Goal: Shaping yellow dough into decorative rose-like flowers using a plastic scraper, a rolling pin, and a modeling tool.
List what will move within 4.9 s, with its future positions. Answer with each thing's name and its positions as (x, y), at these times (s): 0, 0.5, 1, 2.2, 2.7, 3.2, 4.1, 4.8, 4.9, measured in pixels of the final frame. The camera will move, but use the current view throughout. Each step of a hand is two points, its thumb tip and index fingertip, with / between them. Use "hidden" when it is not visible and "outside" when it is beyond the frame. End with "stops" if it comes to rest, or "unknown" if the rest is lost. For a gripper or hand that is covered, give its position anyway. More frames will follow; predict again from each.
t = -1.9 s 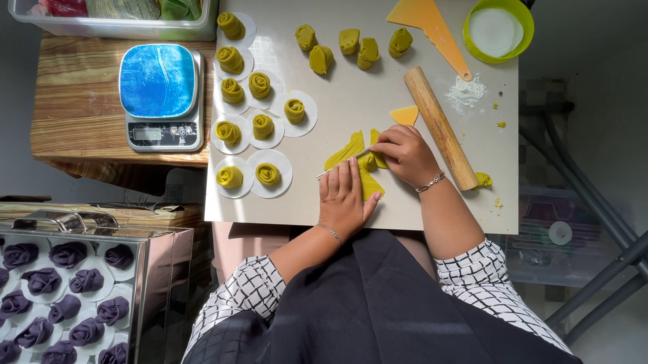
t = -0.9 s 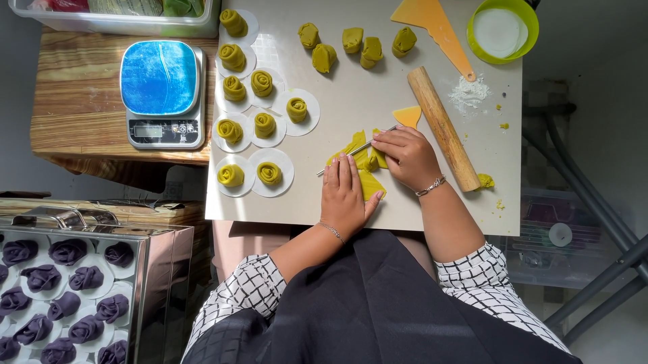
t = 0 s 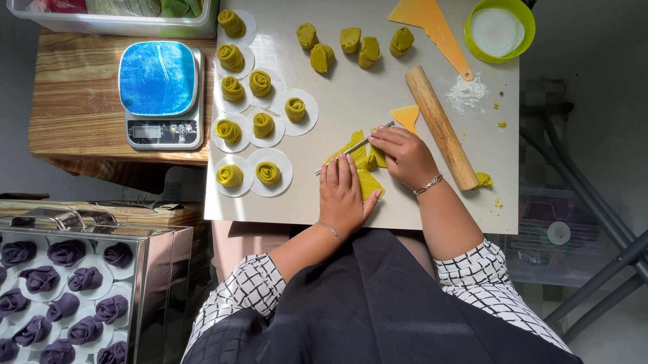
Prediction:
thin metal modeling rod: (354, 148) (353, 146) (351, 143) (350, 141) (352, 145) (354, 145) (357, 148) (360, 160) (360, 160)
left hand: (381, 192)/(351, 160) (382, 193)/(351, 159) (381, 192)/(349, 158) (381, 190)/(351, 155) (379, 194)/(354, 160) (377, 196)/(357, 162) (376, 193)/(358, 160) (375, 197)/(362, 169) (374, 197)/(363, 169)
right hand: (384, 145)/(369, 141) (381, 149)/(365, 137) (376, 143)/(361, 132) (374, 139)/(356, 128) (381, 144)/(362, 135) (381, 143)/(365, 137) (386, 142)/(369, 140) (387, 150)/(375, 151) (386, 151)/(375, 153)

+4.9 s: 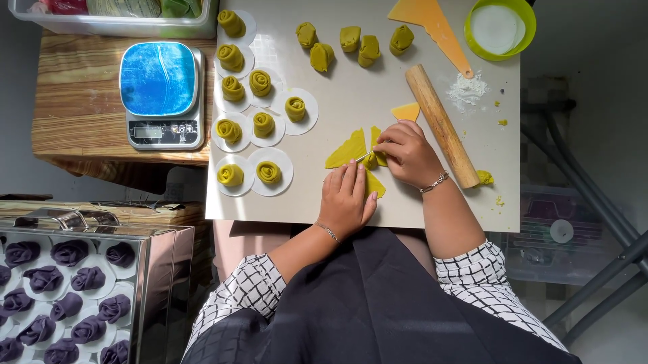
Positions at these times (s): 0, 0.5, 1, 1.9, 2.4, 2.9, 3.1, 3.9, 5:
thin metal modeling rod: (360, 158) (359, 155) (358, 151) (356, 150) (356, 149) (355, 150) (354, 148) (352, 141) (362, 156)
left hand: (374, 195)/(363, 167) (380, 195)/(363, 162) (387, 194)/(358, 156) (382, 190)/(358, 158) (380, 187)/(354, 153) (381, 188)/(352, 156) (379, 185)/(350, 153) (372, 172)/(345, 142) (389, 202)/(364, 169)
right hand: (386, 149)/(376, 151) (382, 147)/(373, 148) (388, 142)/(369, 141) (386, 142)/(372, 144) (388, 147)/(374, 147) (382, 148)/(374, 149) (382, 145)/(374, 145) (381, 137)/(374, 135) (384, 142)/(380, 147)

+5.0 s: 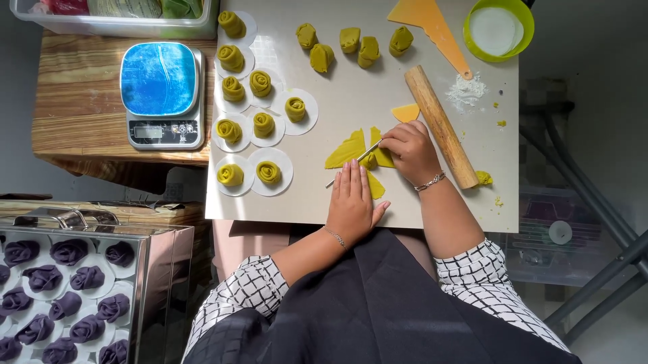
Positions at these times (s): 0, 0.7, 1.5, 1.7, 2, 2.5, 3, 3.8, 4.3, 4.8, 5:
thin metal modeling rod: (361, 157) (360, 155) (361, 152) (360, 152) (359, 151) (356, 149) (355, 148) (354, 147) stops
left hand: (389, 203)/(364, 170) (389, 200)/(360, 165) (392, 210)/(364, 172) (393, 209)/(364, 171) (394, 208)/(362, 170) (392, 205)/(358, 167) (398, 200)/(359, 165) (401, 210)/(362, 171) unknown
right hand: (384, 143)/(380, 148) (393, 151)/(374, 140) (386, 146)/(369, 135) (384, 147)/(367, 135) (380, 145)/(362, 134) (377, 142)/(359, 131) (376, 142)/(358, 133) (376, 141)/(355, 135) (370, 142)/(348, 133) (379, 139)/(356, 135) (376, 140)/(355, 134)

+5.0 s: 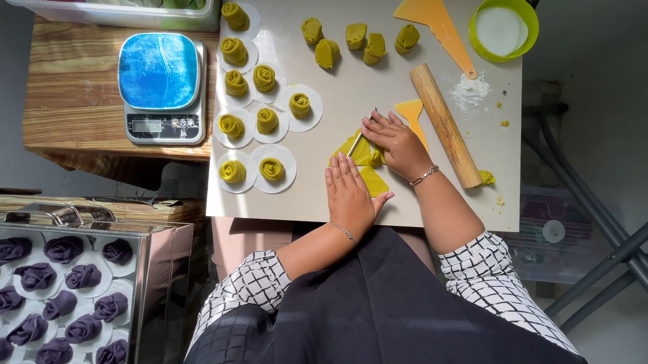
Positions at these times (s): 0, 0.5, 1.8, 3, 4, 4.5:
thin metal modeling rod: (354, 145) (351, 142) (365, 124) (389, 163) (391, 156) (393, 155)
left hand: (394, 194)/(350, 160) (385, 188)/(341, 154) (377, 185)/(357, 153) (381, 162)/(375, 138) (384, 156)/(382, 133) (387, 154)/(387, 129)
right hand: (382, 137)/(360, 131) (379, 137)/(355, 128) (401, 120)/(400, 120) (417, 192)/(404, 182) (414, 192)/(404, 181) (421, 191)/(407, 179)

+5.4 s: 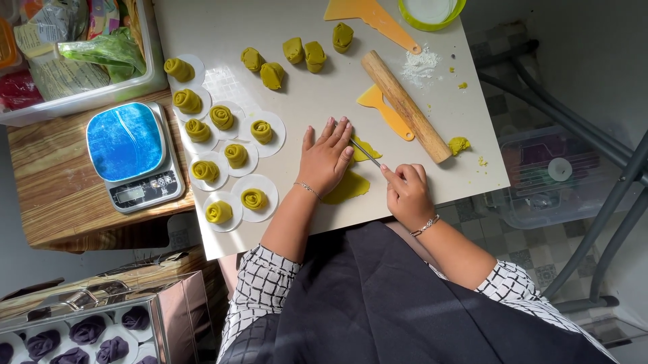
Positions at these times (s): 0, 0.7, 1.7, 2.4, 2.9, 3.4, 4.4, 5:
thin metal modeling rod: (364, 153) (366, 150) (367, 146) (369, 143) (373, 139) (380, 131) (350, 109) (348, 107)
left hand: (351, 148)/(351, 126) (348, 161)/(347, 135) (348, 153)/(347, 127) (348, 146)/(350, 123) (339, 145)/(337, 119) (290, 151)/(291, 134) (343, 198)/(336, 171) (342, 198)/(337, 171)
right hand: (396, 177)/(382, 168) (405, 174)/(387, 165) (406, 171)/(391, 159) (407, 169)/(392, 158) (412, 166)/(400, 156) (411, 164)/(403, 156) (391, 128)/(392, 123) (396, 121)/(399, 124)

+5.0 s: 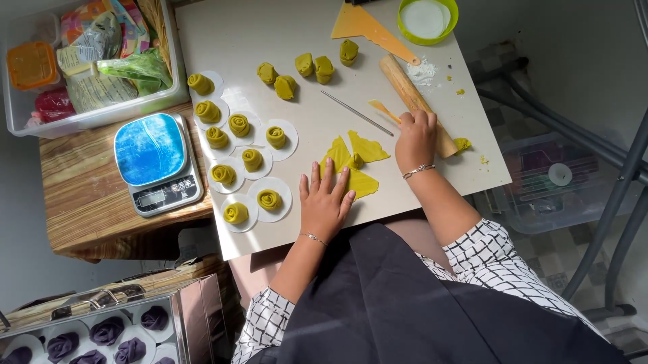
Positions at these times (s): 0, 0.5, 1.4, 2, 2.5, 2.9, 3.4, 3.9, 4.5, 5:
small orange plastic scraper: (387, 112) (422, 160) (395, 151) (376, 130) (364, 120) (411, 145) (401, 152) stops
left hand: (354, 192)/(348, 169) (354, 192)/(349, 168) (352, 192)/(349, 168) (341, 140)/(342, 134) (356, 145)/(346, 116) (355, 149)/(354, 133) (349, 148)/(350, 133) (349, 147)/(350, 132) (349, 144)/(354, 140) (353, 159)/(350, 151)
right hand: (401, 122)/(404, 125) (434, 170)/(433, 157) (403, 161)/(400, 151) (384, 138)/(377, 131) (388, 130)/(373, 127) (435, 162)/(432, 149) (373, 151)/(375, 148) (370, 152)/(369, 141) (365, 158)/(364, 153) (363, 164)/(367, 159)

